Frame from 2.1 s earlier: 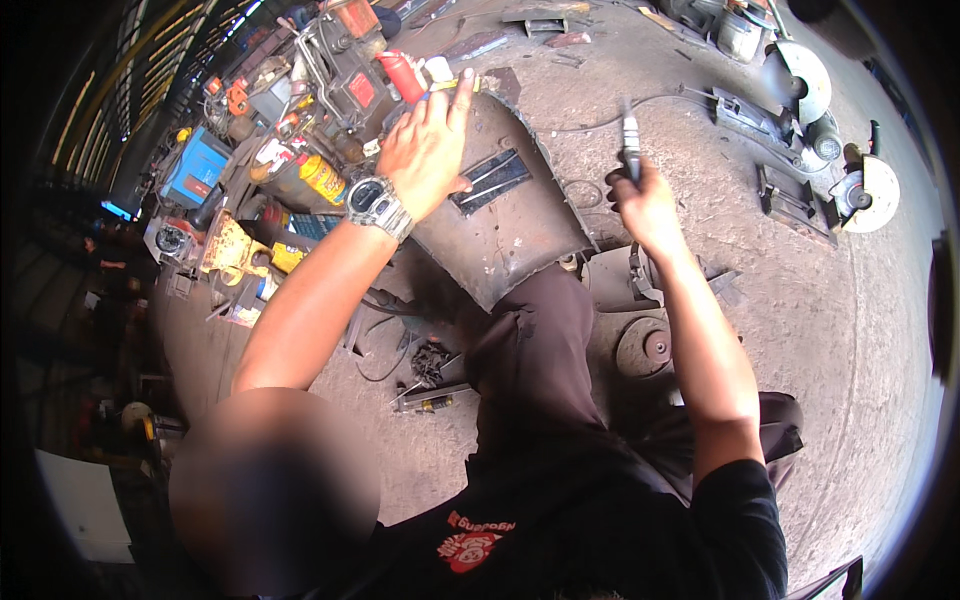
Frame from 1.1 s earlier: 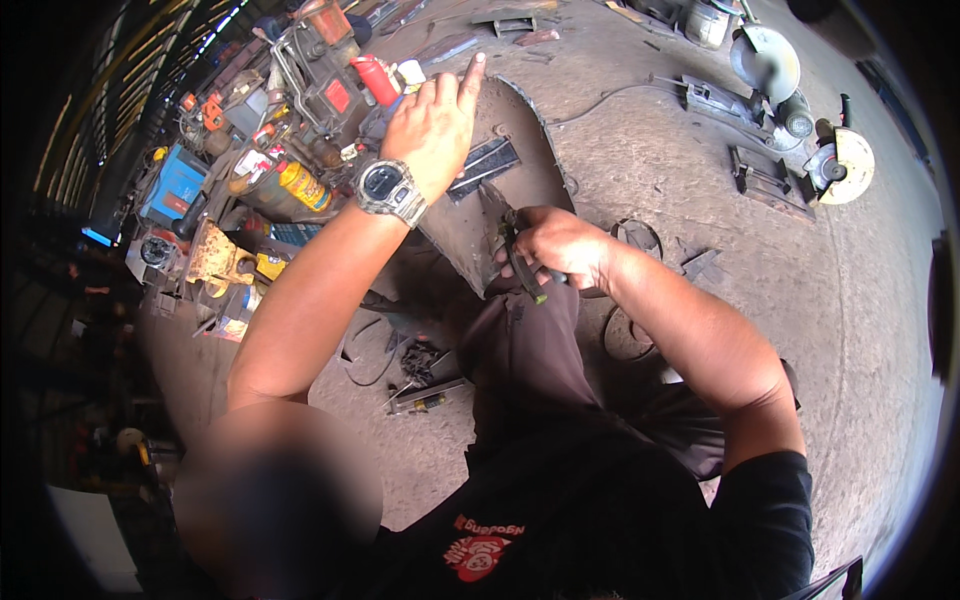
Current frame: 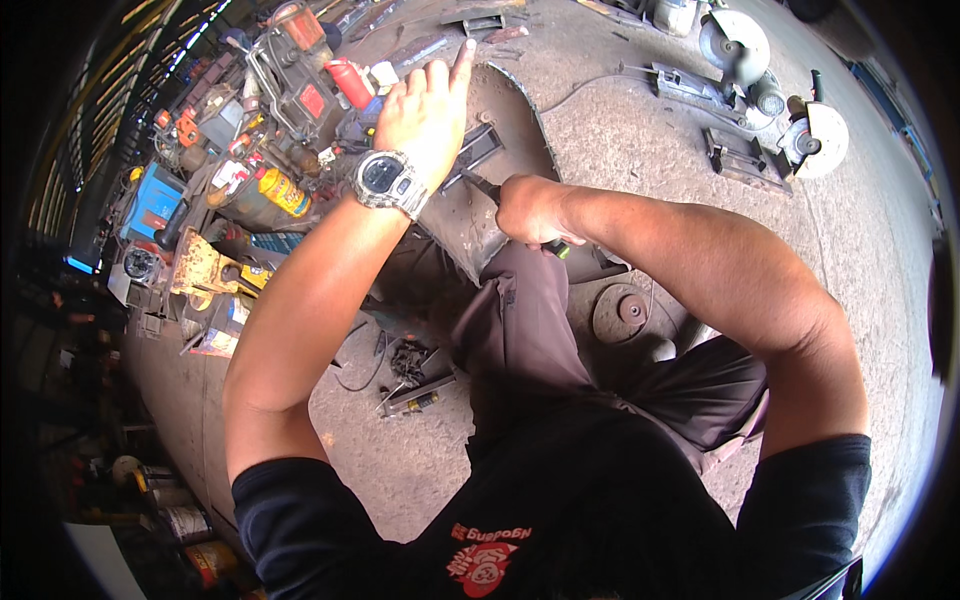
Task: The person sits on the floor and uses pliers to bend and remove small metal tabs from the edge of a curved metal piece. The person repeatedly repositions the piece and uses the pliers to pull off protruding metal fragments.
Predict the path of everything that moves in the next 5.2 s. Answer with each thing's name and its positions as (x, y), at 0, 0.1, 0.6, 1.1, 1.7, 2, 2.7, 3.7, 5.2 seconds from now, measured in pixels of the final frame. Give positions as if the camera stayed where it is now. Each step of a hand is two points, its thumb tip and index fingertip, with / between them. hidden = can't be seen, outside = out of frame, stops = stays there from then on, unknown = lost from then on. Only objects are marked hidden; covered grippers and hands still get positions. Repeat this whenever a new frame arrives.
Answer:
curved dark welding shield with window: (487, 162) (488, 162) (485, 163) (469, 170) (475, 172) (470, 173) (475, 171) (480, 167) (498, 157)
pliers with black and green handles: (499, 196) (501, 196) (503, 193) (499, 214) (611, 125) (567, 124) (615, 133) (527, 214) (527, 188)
left hand: (439, 138)/(463, 43) (440, 136)/(465, 41) (437, 140)/(459, 43) (428, 153)/(437, 47) (428, 159)/(424, 53) (425, 163)/(424, 54) (432, 156)/(439, 50) (440, 139)/(468, 42) (447, 130)/(484, 39)
right hand: (520, 225)/(519, 241) (524, 226)/(526, 239) (522, 222)/(525, 235) (512, 239)/(507, 245) (593, 152)/(595, 143) (564, 152)/(563, 143) (598, 158)/(596, 143) (545, 242)/(533, 243) (540, 221)/(542, 234)

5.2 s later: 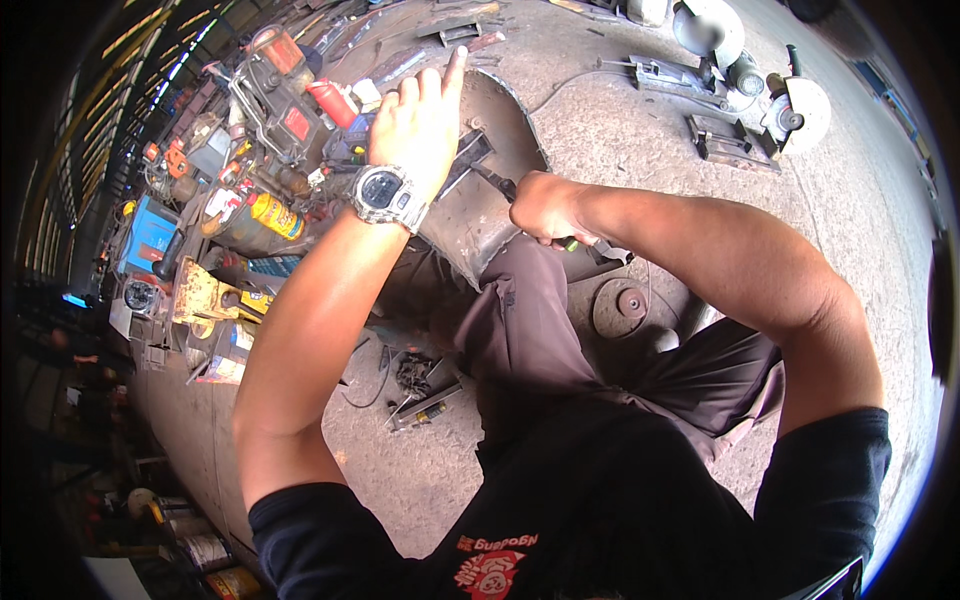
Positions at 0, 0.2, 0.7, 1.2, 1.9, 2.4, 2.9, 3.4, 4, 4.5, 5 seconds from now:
pliers with black and green handles: (511, 192) (516, 201) (502, 204) (511, 208) (481, 207) (474, 209) (510, 255) (606, 123) (553, 156) (567, 133) (593, 120)
left hand: (428, 143)/(455, 50) (436, 134)/(467, 50) (465, 106)/(498, 52) (458, 105)/(494, 46) (431, 145)/(460, 53) (427, 144)/(458, 51) (424, 158)/(434, 56) (438, 156)/(449, 49) (433, 157)/(444, 53) stops
right hand: (527, 223)/(530, 236) (514, 220)/(514, 230) (500, 227)/(504, 235) (540, 234)/(545, 250) (482, 234)/(492, 247) (474, 232)/(473, 245) (537, 276)/(522, 266) (589, 141)/(590, 137) (563, 166)/(561, 167) (571, 155)/(569, 147) (582, 141)/(586, 128)

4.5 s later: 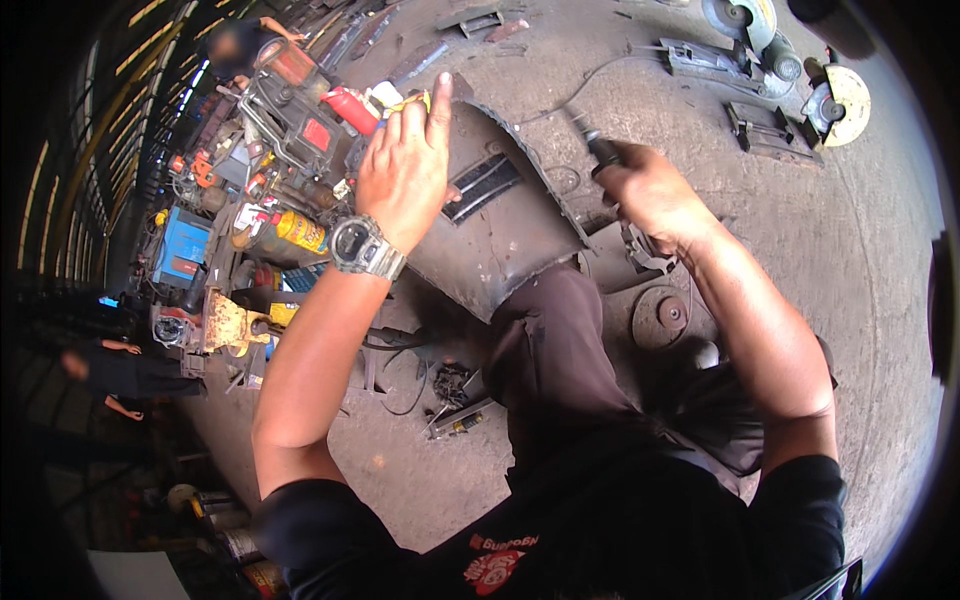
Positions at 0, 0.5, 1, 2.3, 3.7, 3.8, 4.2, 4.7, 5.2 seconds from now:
curved dark welding shield with window: (492, 206) (496, 205) (493, 203) (543, 174) (548, 187) (532, 196) (550, 190) (547, 213) (593, 183)
pliers with black and green handles: (600, 148) (630, 130) (562, 179) (625, 177) (658, 208) (614, 217) (613, 193) (629, 203) (734, 183)
left hand: (450, 186)/(441, 70) (448, 185)/(437, 69) (451, 182)/(442, 69) (573, 241)/(555, 187) (558, 241)/(548, 209) (559, 242)/(548, 209) (573, 248)/(565, 208) (498, 218)/(478, 209) (556, 201)/(558, 195)
right hand: (605, 177)/(603, 162) (617, 157)/(623, 137) (563, 232)/(578, 158) (611, 226)/(644, 167) (640, 224)/(652, 203) (624, 245)/(629, 221) (595, 233)/(626, 191) (619, 250)/(638, 192) (694, 216)/(726, 173)

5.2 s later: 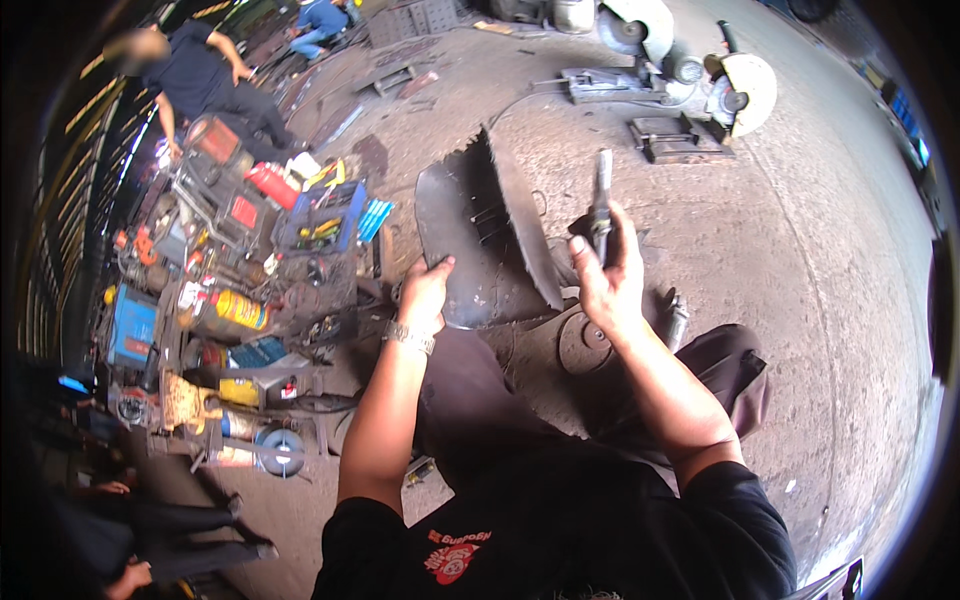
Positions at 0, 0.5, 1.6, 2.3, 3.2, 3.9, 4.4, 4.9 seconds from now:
curved dark welding shield with window: (483, 235) (519, 242) (529, 223) (564, 252) (570, 236) (585, 229) (595, 227) (629, 240)
pliers with black and green handles: (602, 210) (637, 208) (645, 260) (619, 258) (624, 254) (638, 241) stops
left hand: (450, 259)/(453, 253) (490, 262)/(494, 254) (493, 241)/(491, 233) (532, 264)/(524, 247) (531, 278)/(531, 270) (549, 276)/(543, 244) (573, 297)/(554, 244) (618, 315)/(590, 241)
right hand: (566, 251)/(593, 202) (633, 230)/(646, 193) (632, 263)/(632, 265) (607, 273)/(613, 259) (609, 269)/(624, 248) (617, 258)/(623, 243) stops

